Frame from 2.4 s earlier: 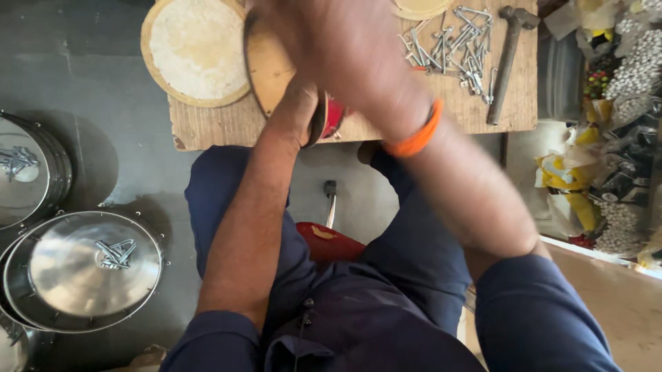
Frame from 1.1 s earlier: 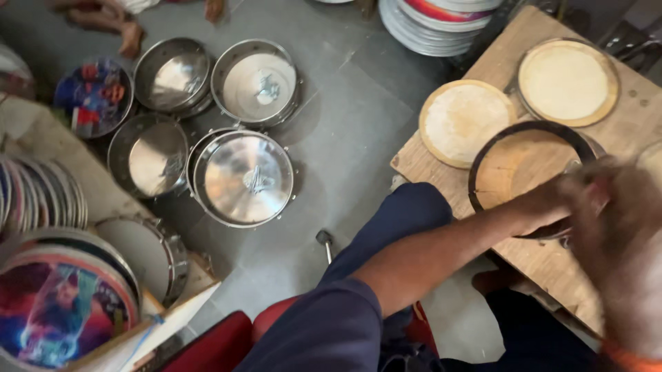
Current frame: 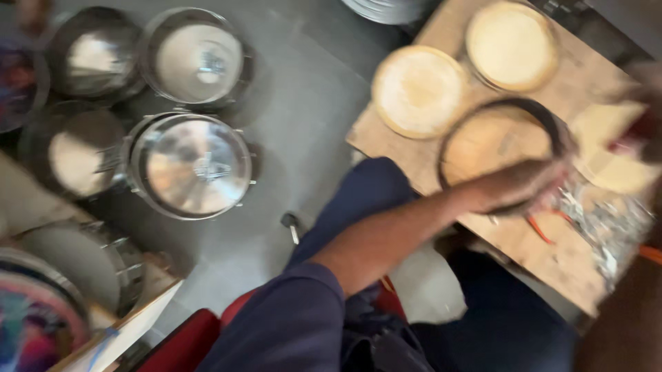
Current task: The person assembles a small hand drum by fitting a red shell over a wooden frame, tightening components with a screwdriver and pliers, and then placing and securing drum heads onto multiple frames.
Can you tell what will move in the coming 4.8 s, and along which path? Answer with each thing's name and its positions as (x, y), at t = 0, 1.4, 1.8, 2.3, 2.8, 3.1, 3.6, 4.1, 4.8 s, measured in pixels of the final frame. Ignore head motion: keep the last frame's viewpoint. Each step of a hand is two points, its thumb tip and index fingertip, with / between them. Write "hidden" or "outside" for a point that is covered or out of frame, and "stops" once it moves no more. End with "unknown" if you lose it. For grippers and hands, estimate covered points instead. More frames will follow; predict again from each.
red wooden drum shell: (507, 157) (499, 145) (512, 158) (498, 160) (527, 163) (532, 166) (533, 189) (480, 152) (541, 190)
red-handled screwdriver: hidden (557, 180) (569, 196) (581, 195) (590, 194) (597, 193) (594, 216) (592, 220) (588, 227)
small metal eye bolt: hidden hidden hidden hidden hidden (555, 157) (552, 220) (549, 213) (545, 204)
left hand: (556, 160)/(553, 194) (522, 125)/(548, 144) (522, 106)/(562, 144) (493, 90)/(531, 129) (535, 106)/(563, 141) (539, 115)/(579, 150) (574, 164)/(587, 213) (542, 142)/(560, 162) (557, 159)/(580, 203)
right hand: (612, 115)/(619, 100) (479, 197)/(477, 178) (575, 263)/(624, 252) unknown

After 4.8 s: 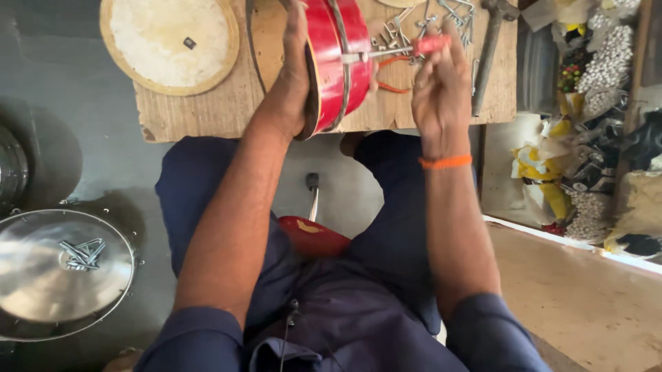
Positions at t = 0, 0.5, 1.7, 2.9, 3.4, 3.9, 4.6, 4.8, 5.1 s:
red wooden drum shell: (319, 60) (248, 59) (269, 43) (278, 53) (305, 66) (251, 78) (316, 77) (307, 75) (283, 59)
red-handled screwdriver: (405, 50) hidden (319, 54) (304, 86) (386, 61) (236, 35) (279, 62) (288, 68) (307, 80)
small metal eye bolt: (362, 57) hidden (339, 38) (314, 21) (338, 70) hidden hidden hidden (327, 40)
left hand: (290, 20)/(366, 41) (302, 16)/(338, 23) (273, 24)/(329, 34) (238, 7)/(316, 28) (261, 22)/(337, 29) (320, 57)/(332, 37) (294, 30)/(349, 53) (308, 47)/(350, 65) (274, 26)/(319, 23)
right hand: (444, 43)/(450, 14) (276, 90)/(278, 64) (283, 109)/(264, 83) (292, 182)/(276, 165) (426, 56)/(431, 28) (275, 91)/(253, 64) unknown

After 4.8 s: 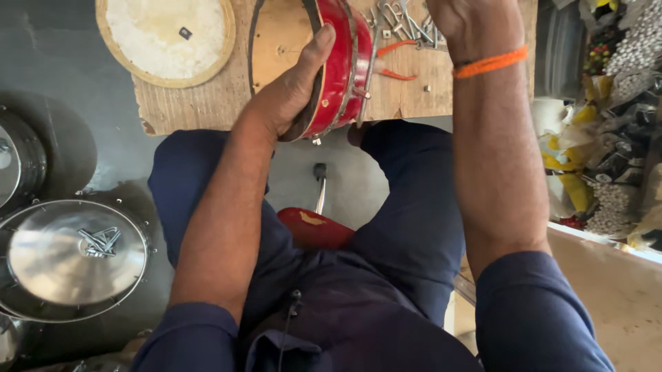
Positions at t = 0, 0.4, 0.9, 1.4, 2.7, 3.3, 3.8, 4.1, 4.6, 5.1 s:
red wooden drum shell: (316, 64) (292, 47) (306, 57) (316, 72) (290, 29) (313, 64) (290, 56) (287, 57) (300, 63) (315, 58)
red-handled screwdriver: (291, 56) (310, 69) (383, 45) (365, 72) hidden (391, 57) (397, 30) (404, 34) (421, 42) (421, 42)
small metal eye bolt: hidden (335, 27) (337, 29) (373, 84) hidden (349, 67) (332, 34) (368, 61) (377, 85) (396, 114)
left hand: (316, 35)/(360, 53) (281, 13)/(329, 10) outside (325, 33)/(359, 45) (287, 37)/(326, 12) outside/(338, 19) outside/(320, 21) (337, 10)/(349, 68) (380, 45)/(371, 76) (399, 100)/(389, 93)

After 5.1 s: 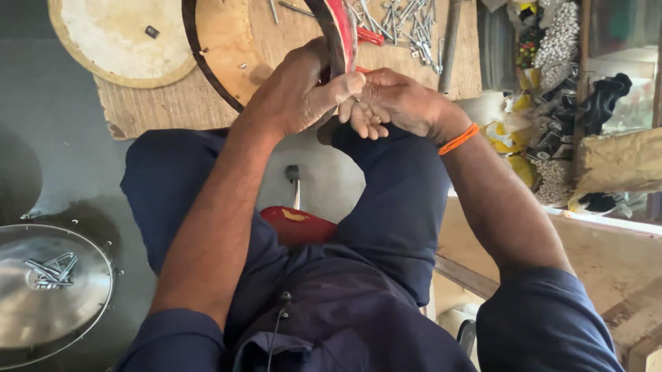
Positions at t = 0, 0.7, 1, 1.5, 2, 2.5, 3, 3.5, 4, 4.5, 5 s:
red wooden drum shell: (271, 46) (287, 39) (278, 44) (285, 56) (282, 64) (270, 52) (303, 56) (280, 63) (327, 73) (290, 69) (318, 67)
small metal eye bolt: (357, 99) hidden hidden hidden (354, 95) (358, 120) (361, 143) (355, 152) (349, 162) (353, 158) (358, 154)
left hand: (356, 80)/(347, 78) (367, 132)/(357, 95) (368, 104)/(347, 83) (372, 115)/(352, 96) (344, 51)/(345, 80) (363, 79)/(343, 79) (363, 149)/(360, 106) (374, 104)/(355, 81) (345, 176)/(373, 128) (388, 110)/(369, 92) (351, 159)/(355, 119)
right hand: (356, 87)/(347, 114) (359, 114)/(350, 136) (360, 121)/(359, 109) (365, 122)/(358, 132) (355, 100)/(352, 94) (355, 105)/(366, 98) (367, 128)/(360, 157) (362, 107)/(366, 110) (366, 163)/(363, 186) (377, 127)/(383, 113) (372, 139)/(358, 170)

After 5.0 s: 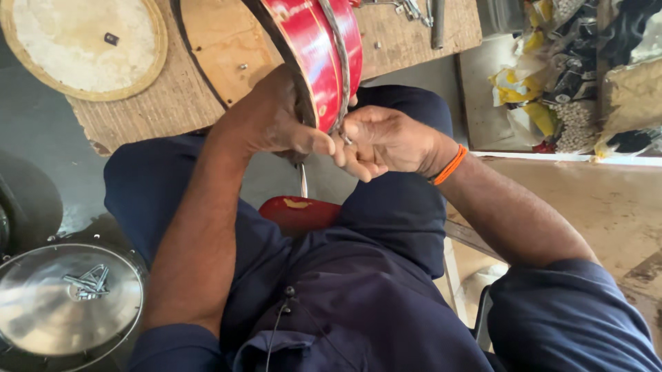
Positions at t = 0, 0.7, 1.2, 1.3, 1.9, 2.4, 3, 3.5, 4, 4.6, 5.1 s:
red wooden drum shell: (277, 54) (271, 55) (246, 59) (247, 62) (253, 52) (231, 39) outside (204, 10) (222, 5) (210, 12) (214, 17)
small metal eye bolt: (345, 137) (342, 125) (346, 91) (343, 100) (353, 88) (315, 46) (282, 8) stops
left hand: (329, 147)/(330, 102) (324, 148)/(337, 79) (334, 87)/(331, 77) (327, 99)/(330, 70) (250, 55)/(311, 33) (176, 54)/(268, 25) outside outside (236, 13)/outside outside (216, 13)/outside
right hand: (350, 122)/(341, 156) (351, 115)/(340, 157) (345, 91)/(347, 95) (347, 91)/(338, 116) (345, 88)/(353, 80) (348, 7)/(350, 35) outside (262, 62)/(265, 47) (259, 9)/(254, 19) (331, 9)/outside (327, 4)/outside

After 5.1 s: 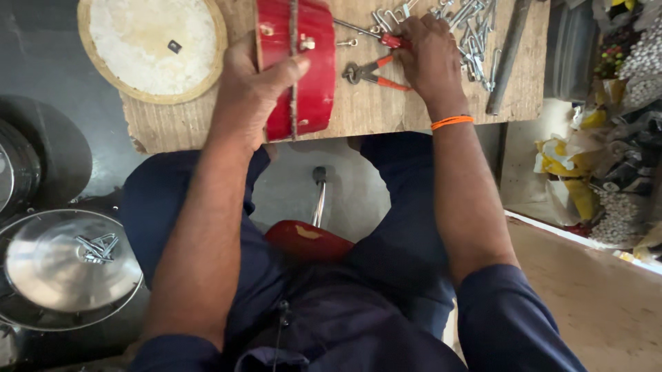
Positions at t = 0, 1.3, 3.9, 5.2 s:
red wooden drum shell: (296, 66) (299, 79) (283, 65) (285, 45)
red-handled screwdriver: (381, 36) (377, 67) (260, 111) hidden
left hand: (300, 66)/(297, 37) (301, 74)/(300, 44) (266, 63)/(270, 35) (301, 78)/(307, 51)
right hand: (402, 56)/(406, 36) (406, 85)/(408, 73) (206, 180)/(202, 168) (150, 64)/(111, 27)

